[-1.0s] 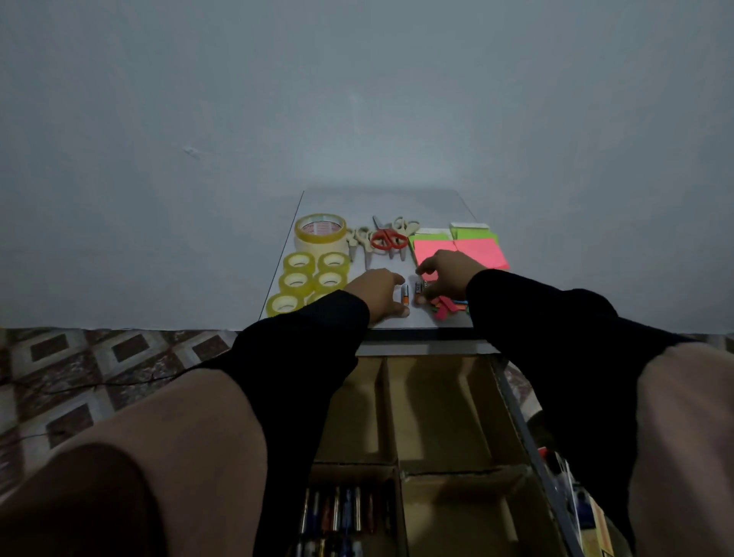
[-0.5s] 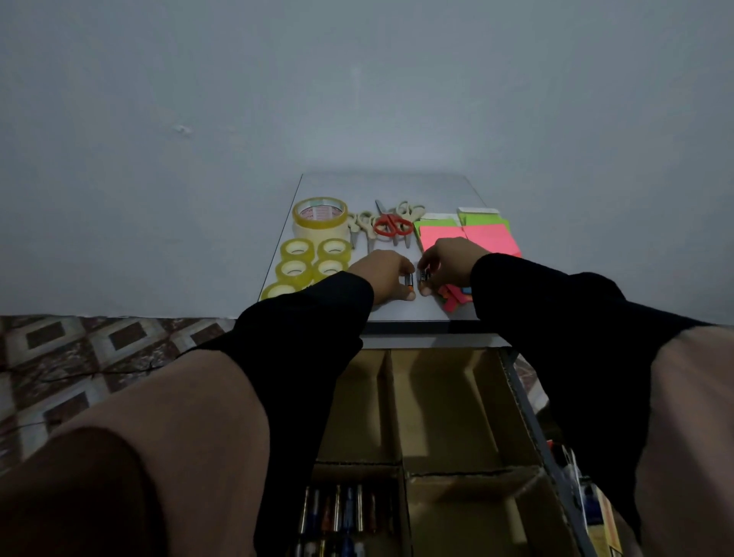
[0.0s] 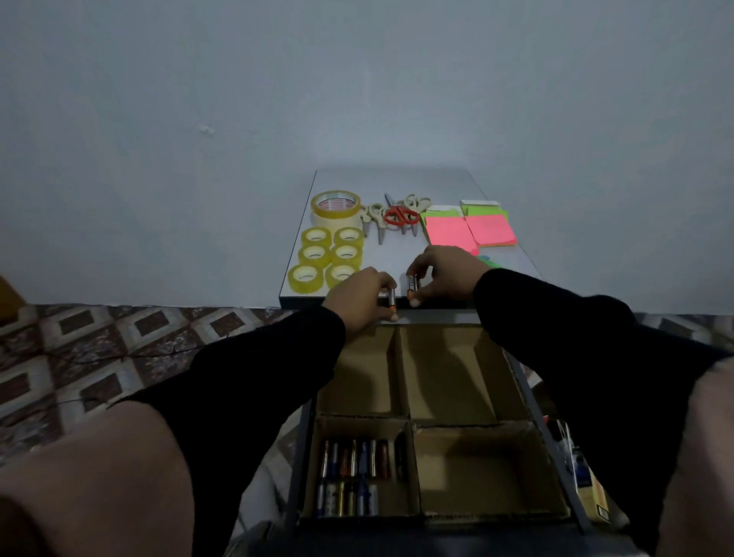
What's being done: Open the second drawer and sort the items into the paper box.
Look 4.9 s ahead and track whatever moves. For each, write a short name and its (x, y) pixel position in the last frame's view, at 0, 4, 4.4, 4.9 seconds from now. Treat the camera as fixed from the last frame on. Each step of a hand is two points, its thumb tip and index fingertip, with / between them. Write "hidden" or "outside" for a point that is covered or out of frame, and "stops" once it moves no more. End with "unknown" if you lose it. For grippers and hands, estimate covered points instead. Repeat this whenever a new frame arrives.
left hand: (396, 311)/(395, 280) (316, 433)/(313, 405) (311, 305)/(310, 303) (296, 227)/(292, 223)
right hand: (409, 300)/(409, 270) (366, 438)/(377, 431) (380, 303)/(378, 311) (360, 206)/(355, 207)

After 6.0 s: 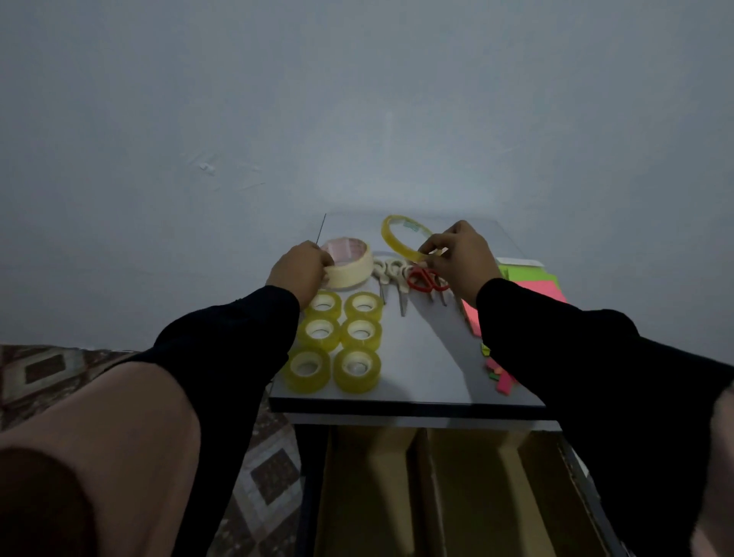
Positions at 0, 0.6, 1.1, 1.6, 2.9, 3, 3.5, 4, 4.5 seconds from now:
large clear yellowish tape roll: (408, 238) (437, 281) (466, 428) (459, 480) (375, 469) stops
cream masking tape roll: (345, 262) (331, 304) (362, 527) (371, 486) (365, 502) (365, 502) (365, 502) (365, 502) hidden
left hand: (318, 267)/(328, 261) (294, 314)/(302, 299) (335, 538)/(352, 497) (347, 506)/(352, 491) (289, 513)/(289, 491) (287, 517)/(287, 495) (276, 522)/(274, 498) (287, 491)/(280, 483) (309, 391)/(303, 358)
right hand: (423, 257)/(422, 251) (467, 312)/(461, 301) (518, 497)/(505, 467) (506, 544)/(489, 514) (393, 517)/(377, 466) (387, 515)/(376, 465) (383, 515)/(373, 471) (377, 491)/(369, 462) (369, 396)/(362, 356)

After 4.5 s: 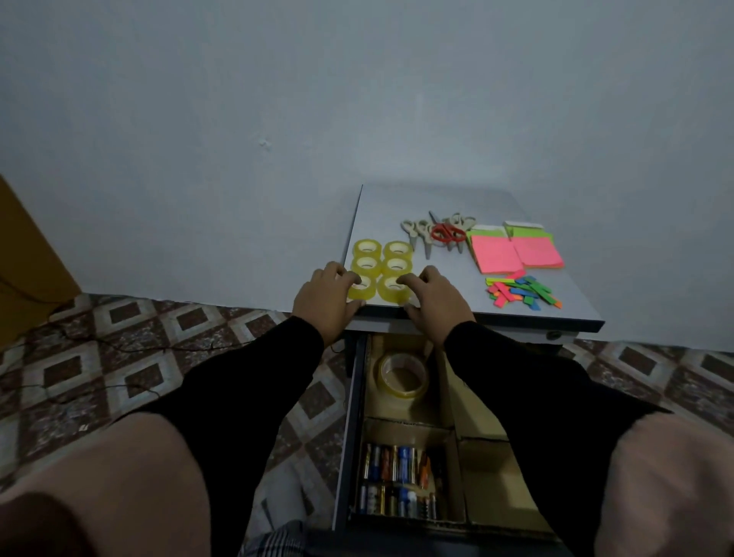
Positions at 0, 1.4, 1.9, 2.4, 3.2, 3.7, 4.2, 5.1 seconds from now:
small yellow tape roll: (361, 287) (341, 358) (356, 372) hidden hidden hidden (386, 414) (386, 414)
small yellow tape roll: (395, 288) (418, 416) stops
small yellow tape roll: (366, 265) (366, 265) (366, 265) (366, 265) (366, 265) (366, 265) (366, 265) (367, 288)
small yellow tape roll: (397, 266) (397, 266) (397, 266) (397, 266) (397, 266) (397, 266) (397, 266) (406, 293)
left hand: (364, 295)/(359, 276) (344, 374)/(339, 333) (365, 383)/(356, 349) (387, 388)/(376, 383) unknown
right hand: (404, 300)/(399, 276) (430, 412)/(392, 398) (425, 410)/(392, 394) (477, 390)/(474, 373) (488, 393)/(486, 375) (483, 391)/(480, 373) (428, 323)/(423, 307) (400, 306)/(415, 290)

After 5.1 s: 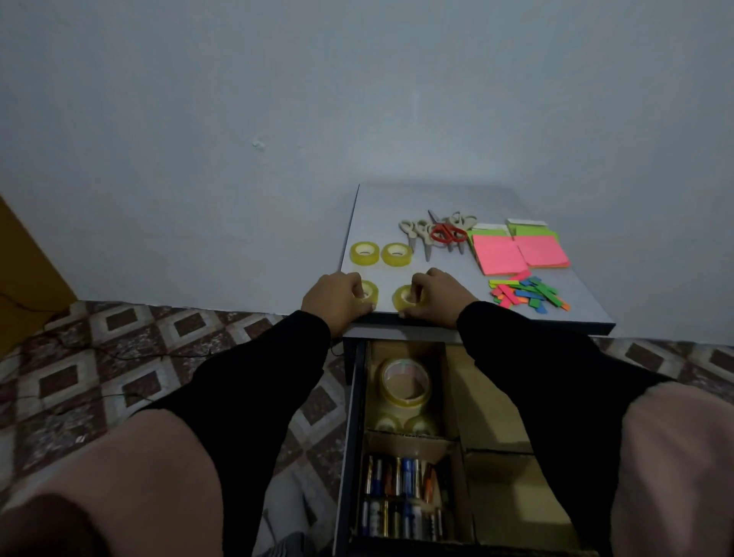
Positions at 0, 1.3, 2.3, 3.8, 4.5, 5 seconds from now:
small yellow tape roll: (365, 294) (354, 364) hidden (385, 419) stops
small yellow tape roll: (406, 299) (422, 425) stops
small yellow tape roll: (365, 253) (365, 253) (365, 253) (365, 258) (338, 318) (342, 377)
small yellow tape roll: (397, 254) (397, 254) (397, 254) (395, 269) (429, 393) (424, 424)
left hand: (372, 301)/(356, 295) (363, 382)/(356, 342) (388, 408)/(378, 374) (370, 269)/(355, 255) (348, 336)/(335, 304) (349, 391)/(338, 354)
right hand: (400, 313)/(416, 296) (433, 418)/(397, 400) (494, 408)/(483, 382) (392, 283)/(401, 267) (440, 410)/(411, 363) (436, 423)/(406, 394)

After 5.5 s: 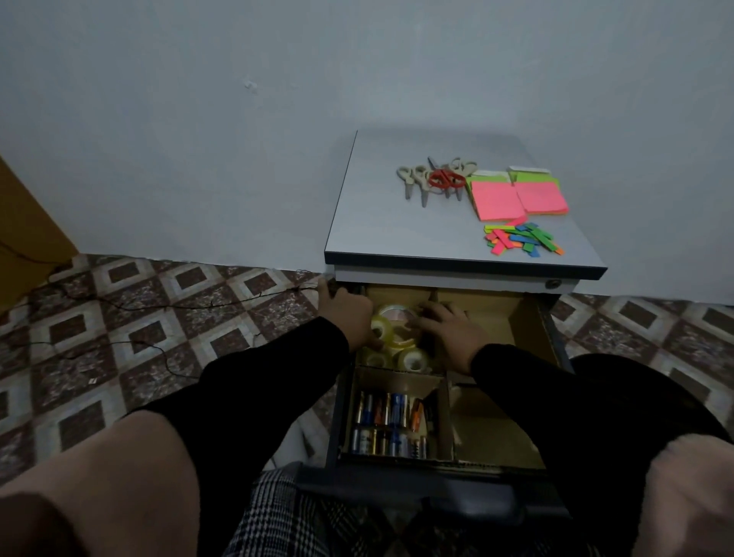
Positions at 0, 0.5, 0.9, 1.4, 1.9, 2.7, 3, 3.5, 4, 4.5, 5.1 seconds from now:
small yellow tape roll: (377, 332) (378, 346) (378, 356) stops
cream-handled scissors: (406, 179) (406, 179) (406, 179) (406, 179) (406, 179) (369, 200) (359, 204) (353, 224) (367, 276) (386, 322) (393, 318)
cream-handled scissors: (422, 181) (422, 181) (422, 181) (422, 181) (422, 181) (392, 202) (387, 211) (394, 224) (419, 260) (473, 333) (457, 341)
red-handled scissors: (444, 178) (444, 178) (444, 178) (444, 178) (441, 176) (418, 207) stops
left hand: (383, 341)/(363, 317) (377, 346)/(367, 311) (400, 333)/(380, 321) (402, 218)/(392, 210) (425, 204)/(423, 179) (398, 223)/(394, 212) (375, 230)/(363, 216) (345, 251)/(338, 248) (359, 319)/(354, 313) (373, 367)/(375, 364) (391, 361)/(391, 354)
right hand: (429, 356)/(405, 317) (466, 344)/(453, 310) (462, 329)/(452, 297) (449, 237)/(442, 229) (448, 191)/(444, 168) (428, 230)/(417, 211) (397, 220)/(402, 217) (405, 247)/(415, 245) (448, 293)/(447, 288) (496, 356)/(497, 362) (463, 357)/(469, 364)

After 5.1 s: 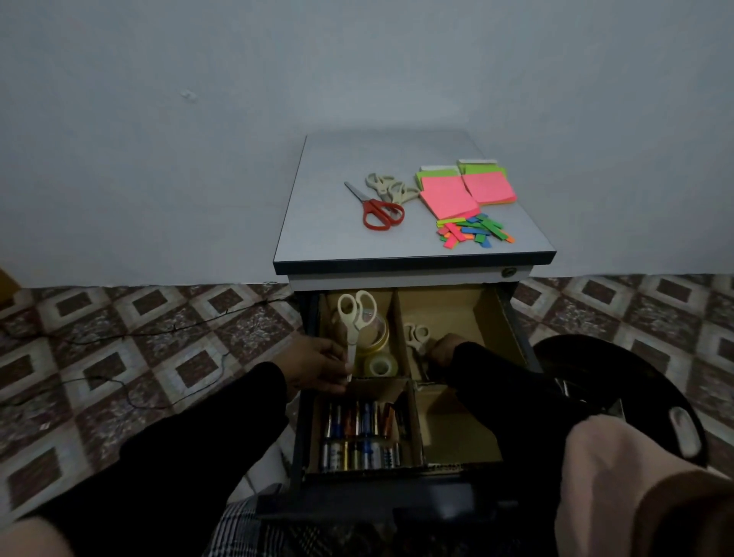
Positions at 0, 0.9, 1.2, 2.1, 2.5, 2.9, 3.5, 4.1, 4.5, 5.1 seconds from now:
cream-handled scissors: (353, 324) (416, 353) stops
cream-handled scissors: (420, 340) (426, 348) (428, 351) (434, 362) stops
red-handled scissors: (376, 209) (376, 209) (376, 209) (376, 209) (376, 209) (376, 209) (354, 213) (348, 209) (359, 191) (323, 220)
cream-handled scissors: (400, 193) (400, 193) (400, 193) (400, 193) (400, 193) (400, 193) (390, 205) (393, 220) (395, 234) (416, 229)
left hand: (352, 369)/(352, 362) (402, 369)/(404, 373) (395, 332)/(397, 345) (333, 357)/(323, 321) (330, 308)/(322, 309) (345, 242)/(339, 233) (353, 223)/(351, 205) (342, 215)/(338, 198) (359, 200)/(364, 200) (368, 194)/(359, 187)
right hand: (428, 355)/(436, 361) (429, 355)/(412, 318) (451, 333)/(436, 317) (448, 355)/(448, 356) (456, 316)/(444, 323) (435, 233)/(420, 235) (397, 209)/(387, 198) (403, 222)/(396, 205) (398, 222)/(375, 211) (432, 221)/(418, 210)

